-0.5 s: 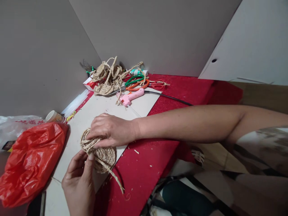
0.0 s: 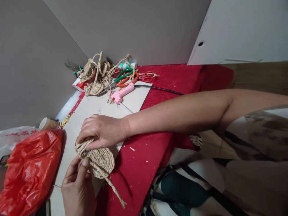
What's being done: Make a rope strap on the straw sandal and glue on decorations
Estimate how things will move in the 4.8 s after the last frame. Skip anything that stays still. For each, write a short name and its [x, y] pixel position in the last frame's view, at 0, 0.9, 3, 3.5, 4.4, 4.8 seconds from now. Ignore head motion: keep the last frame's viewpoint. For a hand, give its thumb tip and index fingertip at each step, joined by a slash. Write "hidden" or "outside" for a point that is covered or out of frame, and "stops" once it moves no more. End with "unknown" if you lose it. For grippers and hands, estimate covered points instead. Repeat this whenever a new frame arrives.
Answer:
woven straw sandal with rope straps: [96, 156] [100, 153] [96, 162] [99, 157] [101, 154] [102, 153]
scissors with green and orange handles: [122, 79] [122, 79] [119, 80] [126, 72] [120, 109] [115, 151]
short braided rope scrap: hidden hidden hidden hidden [160, 124] [152, 158]
left hand: [88, 158]/[82, 155] [91, 154]/[87, 152] [81, 165]/[83, 161] [86, 160]/[86, 157] [82, 153]/[86, 151] [83, 152]/[86, 148]
right hand: [87, 147]/[79, 145] [89, 144]/[81, 143] [122, 86]/[121, 81] [130, 71]/[131, 67] [119, 126]/[123, 119] [110, 171]/[135, 156]

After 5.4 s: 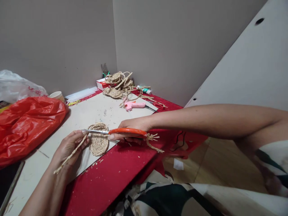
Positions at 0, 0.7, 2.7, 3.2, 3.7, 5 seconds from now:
scissors with green and orange handles: [113, 132] [112, 132] [147, 81] [148, 87] stops
short braided rope scrap: [148, 142] [147, 142] [157, 102] hidden hidden [151, 99]
right hand: [107, 142]/[127, 143] [108, 141]/[125, 138] [147, 86]/[148, 82] [135, 106]/[135, 102] [120, 102]/[116, 104] [96, 125]/[94, 122]

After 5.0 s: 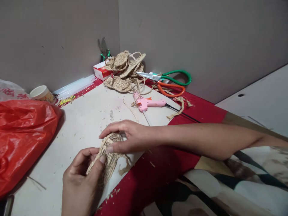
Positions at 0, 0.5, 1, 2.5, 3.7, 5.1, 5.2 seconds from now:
woven straw sandal with rope straps: [107, 158] [109, 160] [111, 164] [120, 177] [120, 179] [119, 170] [119, 170]
left hand: [104, 156]/[98, 153] [107, 155]/[100, 157] [111, 158]/[104, 160] [118, 169]/[111, 167] [115, 163]/[102, 162] [111, 161]/[99, 161] [112, 162]/[99, 160]
right hand: [107, 150]/[100, 138] [113, 155]/[105, 147] [110, 158]/[109, 152] [119, 166]/[115, 161] [116, 165]/[112, 158] [116, 164]/[116, 164] [118, 164]/[114, 164]

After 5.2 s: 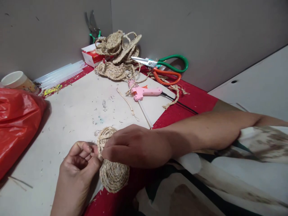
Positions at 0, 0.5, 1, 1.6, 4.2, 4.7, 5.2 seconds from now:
woven straw sandal with rope straps: [112, 162] [112, 165] [113, 164] [109, 168] [111, 165] [109, 160] [104, 157]
left hand: [105, 155]/[90, 154] [103, 153]/[95, 151] [102, 152]/[98, 147] [103, 157]/[97, 148] [105, 160]/[95, 158] [96, 154]/[84, 156] [93, 155]/[86, 150]
right hand: [110, 157]/[107, 157] [108, 161]/[109, 157] [107, 154]/[112, 154] [110, 162]/[107, 157] [110, 159]/[104, 155] [105, 140]/[101, 144] [104, 140]/[100, 145]

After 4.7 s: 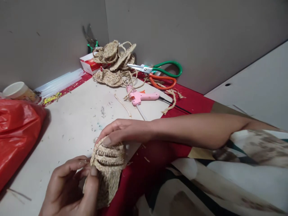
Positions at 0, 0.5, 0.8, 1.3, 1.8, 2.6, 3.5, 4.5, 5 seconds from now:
woven straw sandal with rope straps: [108, 169] [103, 165] [103, 168] [103, 171] [105, 177] [110, 179] [115, 181] [108, 174] [113, 179]
left hand: [95, 163]/[83, 165] [91, 164]/[85, 159] [95, 166]/[88, 162] [92, 165]/[84, 172] [95, 164]/[89, 161] [91, 165]/[91, 157] [97, 164]/[97, 166] unknown
right hand: [103, 148]/[100, 152] [102, 149]/[99, 153] [102, 155]/[98, 156] [107, 158]/[98, 161] [110, 166]/[99, 163] [101, 144]/[104, 151] [102, 143]/[102, 152] [109, 166]/[104, 161] [112, 164]/[115, 163]

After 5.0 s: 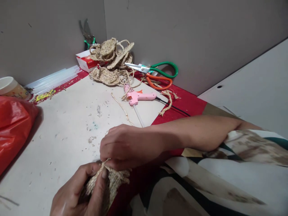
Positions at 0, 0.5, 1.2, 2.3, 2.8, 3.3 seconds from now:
woven straw sandal with rope straps: [108, 180] [97, 170] [85, 161] [86, 167] [105, 170] [105, 170]
right hand: [107, 165]/[111, 163] [100, 138]/[91, 138] [101, 164]/[79, 139] [102, 161]/[82, 141] [111, 155]/[90, 152] [108, 151]/[94, 153]

